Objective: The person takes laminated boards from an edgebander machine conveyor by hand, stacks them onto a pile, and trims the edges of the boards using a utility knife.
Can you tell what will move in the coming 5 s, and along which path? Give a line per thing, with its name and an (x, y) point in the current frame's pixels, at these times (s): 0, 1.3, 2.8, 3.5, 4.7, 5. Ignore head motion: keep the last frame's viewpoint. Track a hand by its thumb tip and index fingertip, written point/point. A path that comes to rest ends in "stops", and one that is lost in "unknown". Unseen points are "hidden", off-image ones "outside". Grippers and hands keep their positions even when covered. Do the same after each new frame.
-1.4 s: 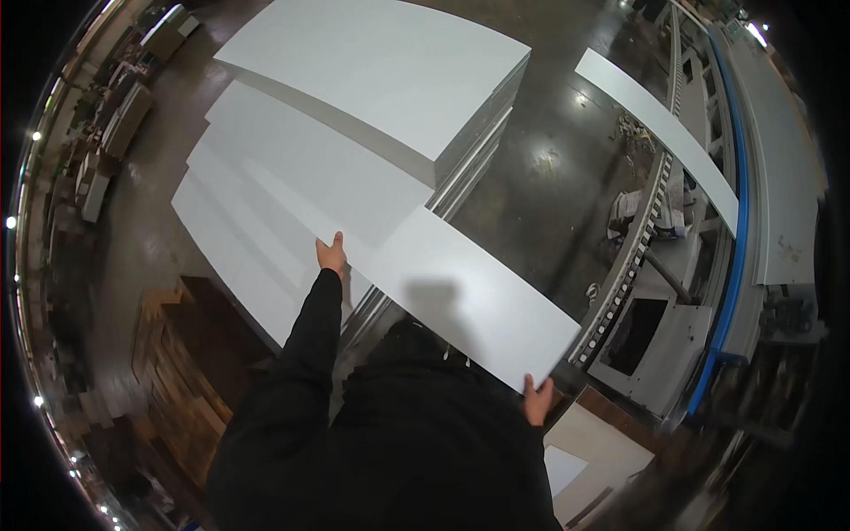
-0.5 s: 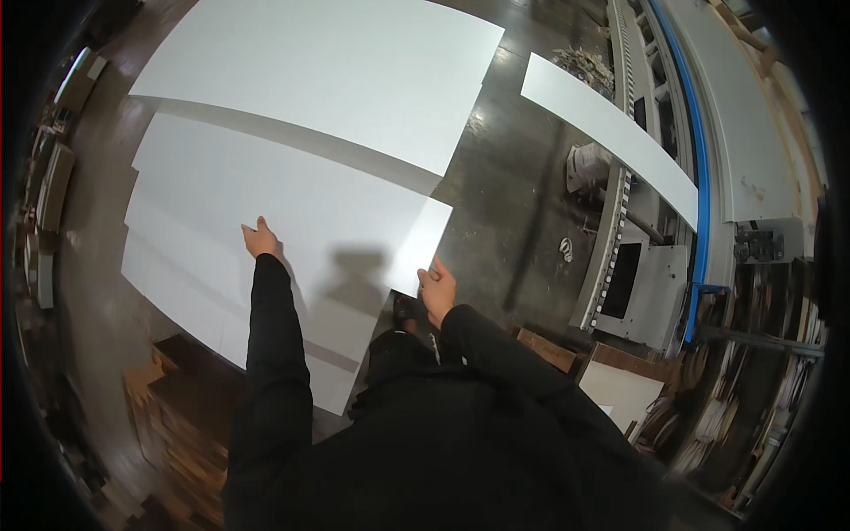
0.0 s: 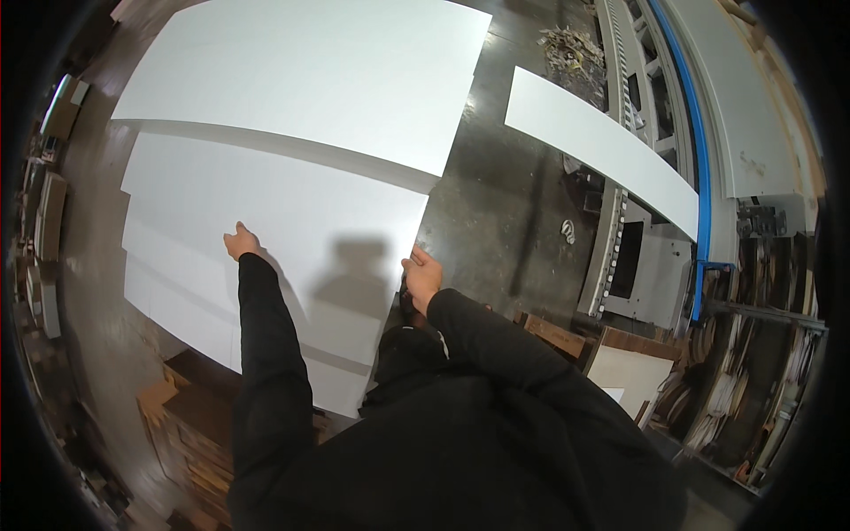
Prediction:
long white laminated board: (262, 195) (267, 220) (267, 220) (267, 220) (267, 220) hidden
long white laminated board: (608, 143) (608, 143) (693, 308) (639, 338) (280, 263) (240, 242)
left hand: (238, 221)/(228, 234) (373, 273)/(372, 283) (496, 293)/(496, 292) (483, 371)/(479, 362) (307, 266)/(287, 269) (305, 250)/(282, 255)
right hand: (403, 261)/(410, 245) (401, 276)/(397, 269) (675, 323)/(682, 322) (677, 335)/(686, 328) (513, 293)/(511, 290) (459, 285)/(472, 258)

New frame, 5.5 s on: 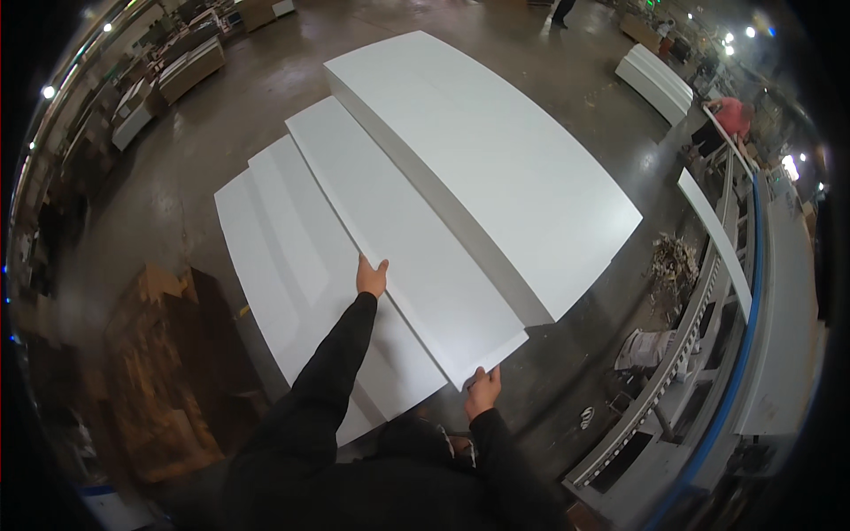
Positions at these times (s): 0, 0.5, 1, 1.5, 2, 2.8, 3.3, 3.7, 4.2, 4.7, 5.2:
long white laminated board: (720, 239) (720, 239) (720, 239) (720, 239) (720, 239) (720, 239) (720, 239) (720, 239) (629, 450) (633, 496) (628, 502)
left hand: (386, 260)/(361, 254) (370, 246)/(361, 250) (353, 238)/(347, 249) (391, 283)/(380, 291) (445, 351)/(428, 352) (443, 366)/(436, 365) (461, 391)/(454, 397) (566, 394)/(559, 394) (565, 394)/(562, 391) (506, 437)/(505, 433) (469, 454)/(468, 447)
right hand: (476, 371)/(488, 359) (475, 355)/(485, 343) (470, 350)/(475, 343) (465, 350)/(476, 340) (514, 412)/(515, 406) (531, 461)/(529, 456) (554, 470)/(552, 463) (568, 499)/(573, 495) (573, 527)/(574, 524) (621, 508)/(631, 511) (638, 500)/(647, 504)

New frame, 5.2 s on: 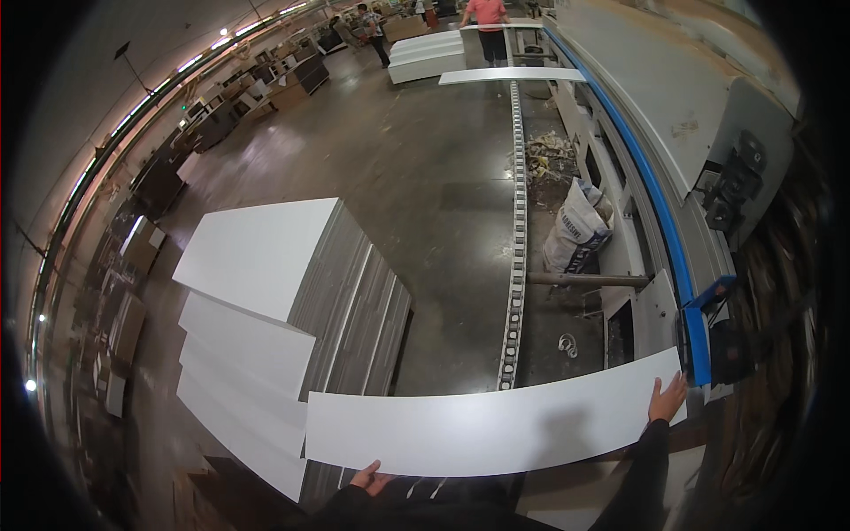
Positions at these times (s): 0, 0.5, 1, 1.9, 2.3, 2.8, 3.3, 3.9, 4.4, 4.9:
long white laminated board: (498, 431) (451, 447) (320, 425) (252, 354) (245, 343) (232, 339) (235, 337) (248, 342) stops
left hand: (378, 461)/(383, 457) (338, 478)/(338, 470) (281, 423)/(285, 422) (258, 368)/(248, 371) (244, 356)/(242, 359) (236, 355)/(237, 362) (235, 351)/(237, 359) (312, 391)/(306, 400) (310, 399)/(307, 410) (304, 397)/(301, 408)
right hand: (661, 381)/(681, 373) (658, 393)/(664, 407) (589, 419)/(589, 430) (356, 386)/(369, 373) (331, 375)/(342, 362) (319, 367)/(330, 359) (316, 363)/(326, 360) (332, 377)/(342, 368) (422, 467)/(428, 463) (464, 442)/(467, 438)

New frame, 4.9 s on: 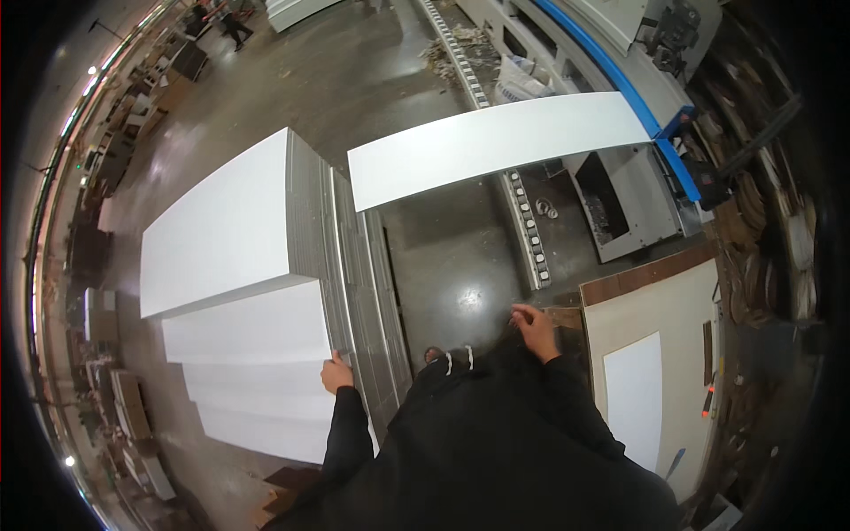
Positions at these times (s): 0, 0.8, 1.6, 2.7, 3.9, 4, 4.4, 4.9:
long white laminated board: (502, 139) (555, 201) (569, 245) (375, 335) (258, 342) (249, 334) stops
left hand: (335, 353)/(336, 367) (410, 261)/(426, 266) (415, 321)/(419, 316) (351, 364)/(355, 370) (262, 348)/(258, 360) (255, 351)/(253, 362) (239, 353)/(244, 363) (238, 354)/(250, 360)
right hand: (516, 314)/(515, 309) (561, 289)/(558, 282) (673, 227)/(683, 226) (593, 274)/(596, 286) (379, 319)/(383, 300) (365, 321)/(367, 303) (342, 324)/(342, 311) (334, 323)/(338, 313)

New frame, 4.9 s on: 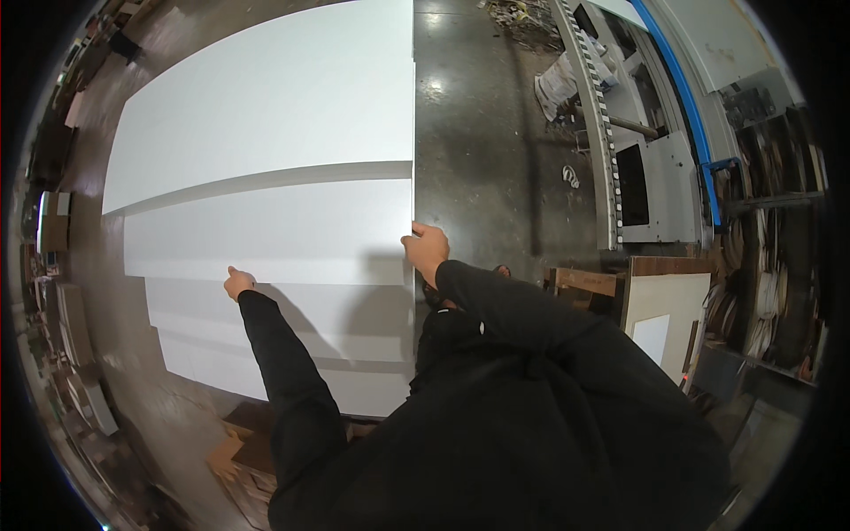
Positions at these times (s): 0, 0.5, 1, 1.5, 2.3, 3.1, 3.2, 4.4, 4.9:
long white laminated board: (614, 5) (614, 5) (614, 5) (614, 5) (614, 5) (675, 189) (665, 203) (666, 237) (618, 270)
left hand: (229, 267)/(241, 276) (324, 259)/(329, 270) (397, 271)/(390, 282) (392, 276)/(390, 292) (500, 197)/(491, 201) (522, 189)/(525, 192) (518, 204)/(521, 207) (501, 304)/(503, 303) (465, 334)/(462, 327)
right hand: (407, 239)/(408, 227) (421, 242)/(422, 236) (552, 272)/(546, 268) (568, 260)/(563, 255) (617, 236)/(609, 231) (639, 267)/(637, 264) (664, 262)/(664, 261) (689, 260)/(689, 258) (692, 264)/(684, 268)

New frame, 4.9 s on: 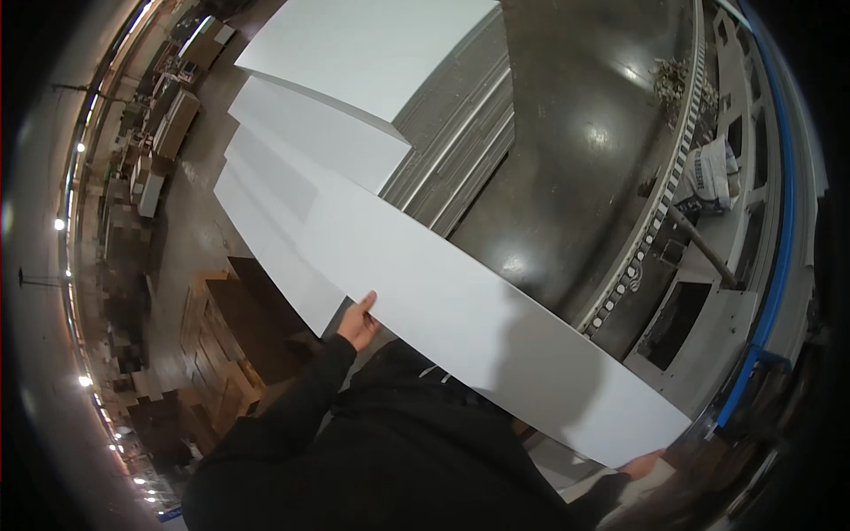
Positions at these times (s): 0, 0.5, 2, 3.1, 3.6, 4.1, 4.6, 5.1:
long white laminated board: (458, 312) (354, 219) (298, 135) stops
left hand: (374, 297)/(382, 294) (342, 220)/(342, 220) (293, 147)/(285, 157) (331, 170)/(325, 176) (386, 223)/(355, 214) (374, 211)/(356, 211) (392, 224)/(388, 232) (523, 225)/(505, 216)
right hand: (661, 446)/(653, 445) (558, 356)/(570, 358) (399, 194)/(412, 190) (399, 195)/(407, 199) (467, 331)/(475, 329) (496, 359)/(504, 354) (555, 376)/(558, 370) (587, 386)/(588, 379)

